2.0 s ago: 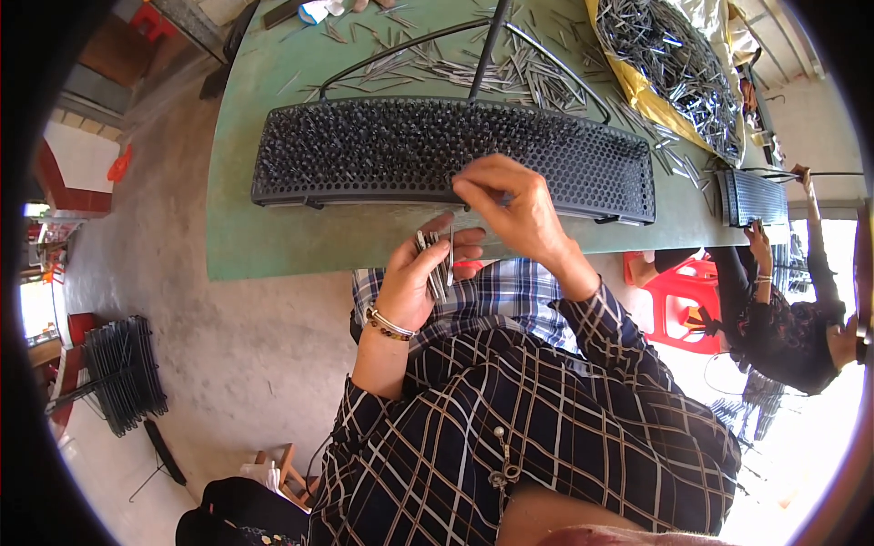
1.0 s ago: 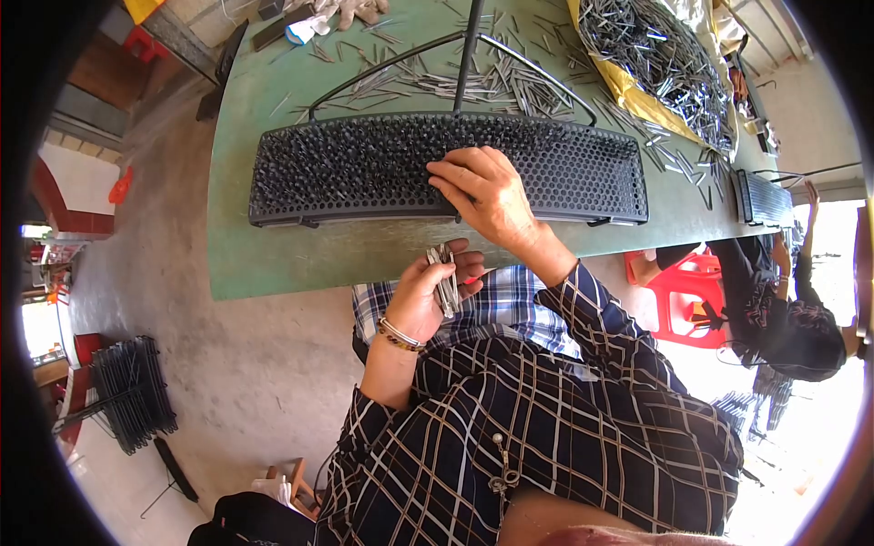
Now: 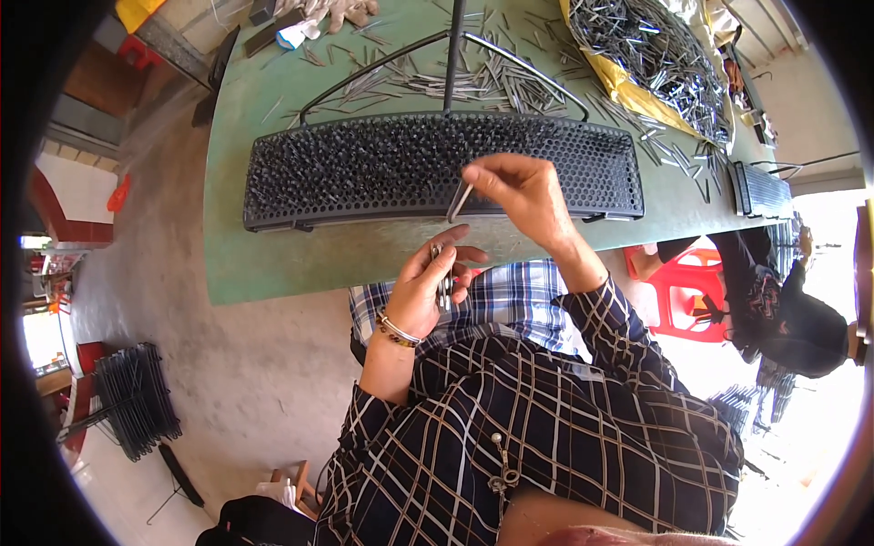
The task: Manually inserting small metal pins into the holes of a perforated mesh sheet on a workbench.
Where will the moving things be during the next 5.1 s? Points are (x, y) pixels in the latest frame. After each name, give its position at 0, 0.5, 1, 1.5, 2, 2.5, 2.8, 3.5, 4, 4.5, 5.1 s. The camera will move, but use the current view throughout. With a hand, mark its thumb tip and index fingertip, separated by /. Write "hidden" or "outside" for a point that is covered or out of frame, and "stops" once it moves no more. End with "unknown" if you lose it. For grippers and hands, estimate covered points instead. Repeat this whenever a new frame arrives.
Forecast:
bunch of metal pins: (442, 278) (442, 281) (445, 282) (445, 283) (421, 268) (433, 283) (442, 287) (436, 288) (432, 287) (420, 273) (425, 283)
left hand: (450, 248)/(465, 231) (454, 254)/(466, 238) (449, 256)/(463, 239) (445, 256)/(454, 233) (407, 240)/(423, 221) (423, 250)/(440, 231) (442, 257)/(451, 235) (437, 259)/(446, 236) (429, 255)/(441, 238) (408, 238)/(423, 222) (417, 248)/(426, 236)
right hand: (467, 182)/(463, 179) (461, 161)/(460, 151) (472, 161)/(471, 153) (456, 178)/(455, 165) (461, 246)/(448, 226) (457, 252)/(448, 232) (452, 176)/(453, 152) (449, 186)/(445, 171) (448, 190)/(440, 175) (452, 287)/(432, 268) (461, 189)/(450, 177)

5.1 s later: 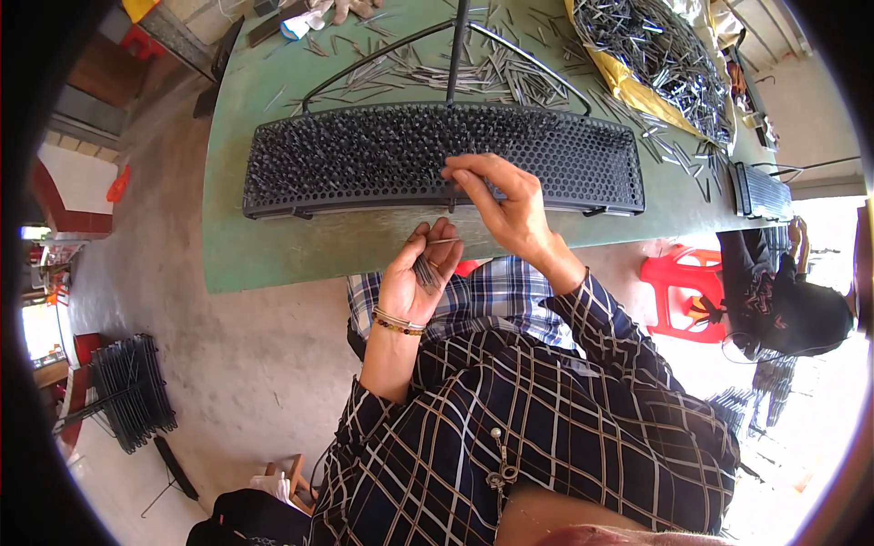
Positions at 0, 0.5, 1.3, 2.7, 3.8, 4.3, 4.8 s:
bunch of metal pins: (426, 272) (425, 274) (449, 276) (446, 265) (445, 267) (444, 287) (442, 284)
left hand: (418, 237)/(428, 225) (419, 241)/(434, 222) (445, 232)/(465, 221) (457, 246)/(430, 206) (452, 258)/(449, 209) (451, 253)/(459, 225) (442, 250)/(452, 227)
right hand: (465, 177)/(454, 164) (443, 186)/(432, 173) (493, 181)/(488, 169) (466, 225)/(462, 214) (464, 204)/(463, 193) (472, 189)/(463, 190) (459, 167)/(457, 156)

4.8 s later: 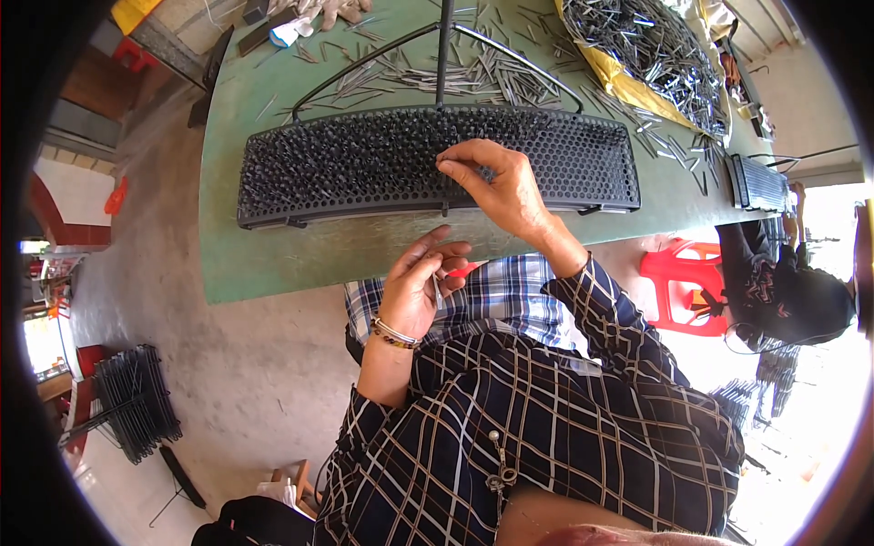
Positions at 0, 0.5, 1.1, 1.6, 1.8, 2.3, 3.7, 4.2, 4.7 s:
bunch of metal pins: (437, 288) (439, 288) (440, 292) (430, 263) hidden hidden hidden hidden hidden
bunch of metal pins: hidden hidden hidden hidden hidden hidden (517, 79) (488, 77) (421, 70)
black perforated mesh rack: (438, 160) (438, 160) (438, 160) (438, 160) (438, 160) (438, 160) (450, 162) (457, 157) (457, 157)
left hand: (436, 254)/(446, 230) (439, 255)/(449, 231) (439, 258)/(450, 236) (412, 236)/(429, 209) (433, 228)/(452, 206) (454, 232)/(458, 212) (352, 233)/(369, 212) (308, 83)/(278, 76) (385, 79)/(360, 77)
right hand: (450, 170)/(447, 159) (450, 173)/(449, 164) (448, 186)/(448, 173) (462, 287)/(438, 271) (479, 268)/(464, 253) (501, 151)/(498, 131) (605, 136)/(608, 125) (507, 98)/(517, 77) (479, 84)/(478, 66)

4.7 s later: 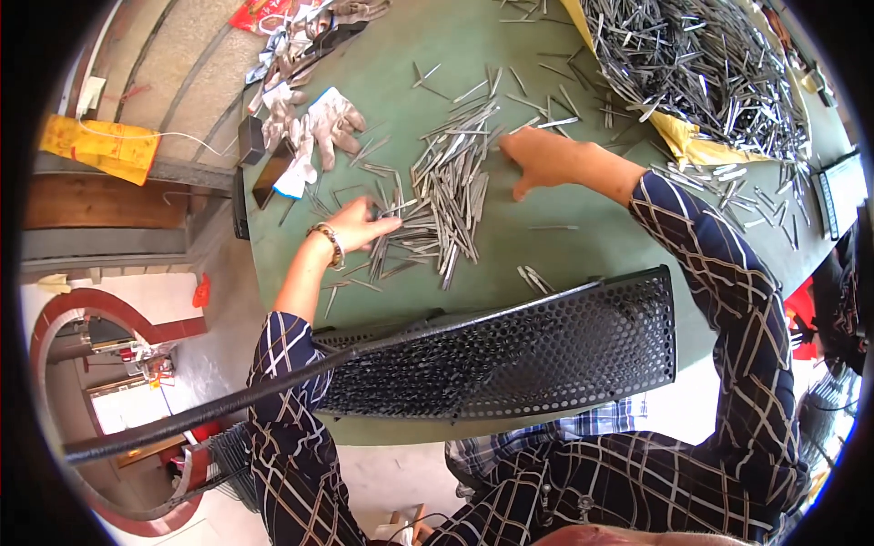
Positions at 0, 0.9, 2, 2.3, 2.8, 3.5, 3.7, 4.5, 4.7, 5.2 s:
bunch of metal pins: (444, 198) (440, 185) (357, 160) (389, 106) (365, 89) (377, 97) (318, 118) (467, 472) (492, 464) (524, 458)
left hand: (407, 218)/(385, 208) (448, 209)/(418, 188) (361, 130)/(370, 137) (379, 73)/(382, 80) (340, 56)/(347, 66) (340, 59)/(348, 66) (284, 92)/(292, 96) (466, 441)/(479, 432) (485, 423)/(508, 424) (528, 425)/(543, 430)
right hand: (518, 195)/(512, 164) (532, 168)/(525, 158) (636, 208)/(628, 202) (439, 92)/(436, 66) (438, 85)/(420, 107) (404, 83)/(387, 84) (401, 105)/(398, 108) (483, 452)/(476, 436) (506, 467)/(499, 451) (615, 382)/(586, 355)

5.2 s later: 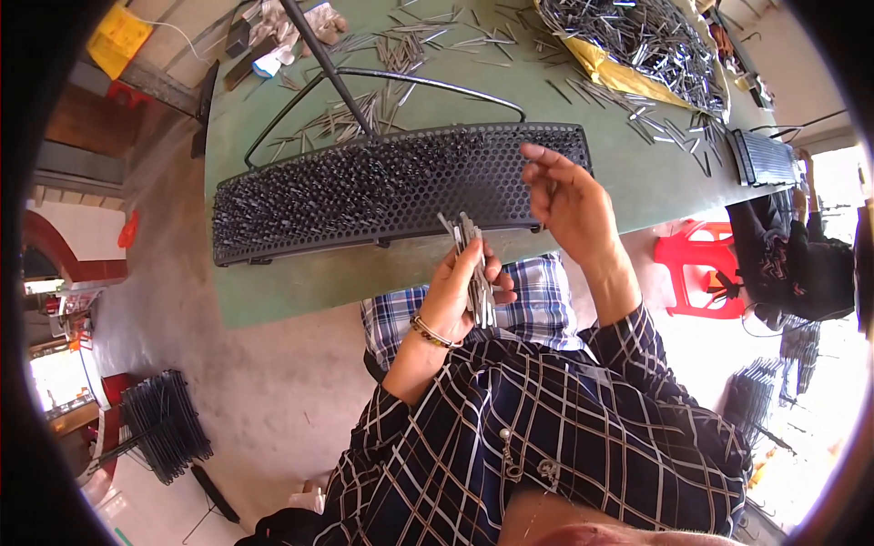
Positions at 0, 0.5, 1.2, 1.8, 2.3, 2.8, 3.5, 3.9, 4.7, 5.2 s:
bunch of metal pins: (472, 270) (486, 252) (484, 253) (488, 252) (502, 247) (492, 252) (489, 245) (493, 250) (494, 255) (495, 258)
left hand: (472, 239)/(486, 254) (490, 236)/(502, 244) (490, 240)/(499, 250) (493, 243)/(500, 248) (509, 245)/(513, 252) (508, 249)/(512, 244) (508, 237)/(511, 228) (511, 245)/(514, 240) unknown
right hand: (551, 171)/(522, 154) (512, 100)/(496, 78) (491, 121)/(471, 108) (490, 129)/(476, 112) (501, 177)/(496, 177) (504, 125)/(505, 116) (509, 180)/(505, 183) (513, 123)/(515, 115) (506, 139)/(509, 125) (504, 146)/(503, 135)

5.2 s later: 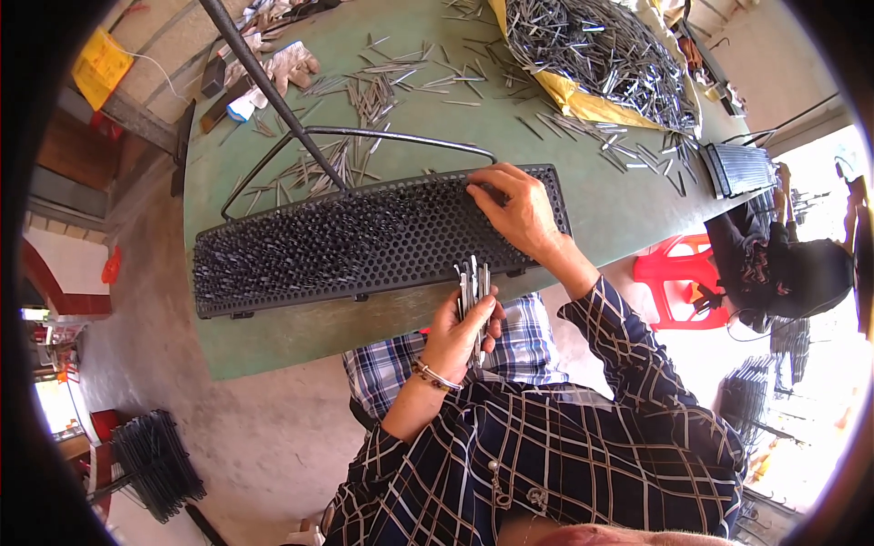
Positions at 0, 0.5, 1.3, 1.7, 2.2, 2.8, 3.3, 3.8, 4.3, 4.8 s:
bunch of metal pins: (474, 304) (465, 289) (463, 294) (468, 298) (468, 299) (457, 290) (475, 297) (463, 292) (472, 300) (470, 301)
left hand: (491, 298)/(495, 294) (484, 289)/(487, 280) (481, 283)/(482, 278) (484, 289)/(486, 283) (485, 291)/(487, 286) (472, 282)/(477, 275) (486, 287)/(497, 283) (476, 282)/(484, 276) (486, 287)/(494, 283) (482, 289)/(491, 283)
right hand: (477, 191)/(476, 180) (479, 258)/(476, 257) (508, 162)/(503, 161) (491, 163)/(489, 154) (486, 171)/(485, 159) (483, 224)/(480, 211) (507, 157)/(505, 147) (493, 200)/(492, 190) (503, 169)/(501, 159) (481, 182)/(481, 168)

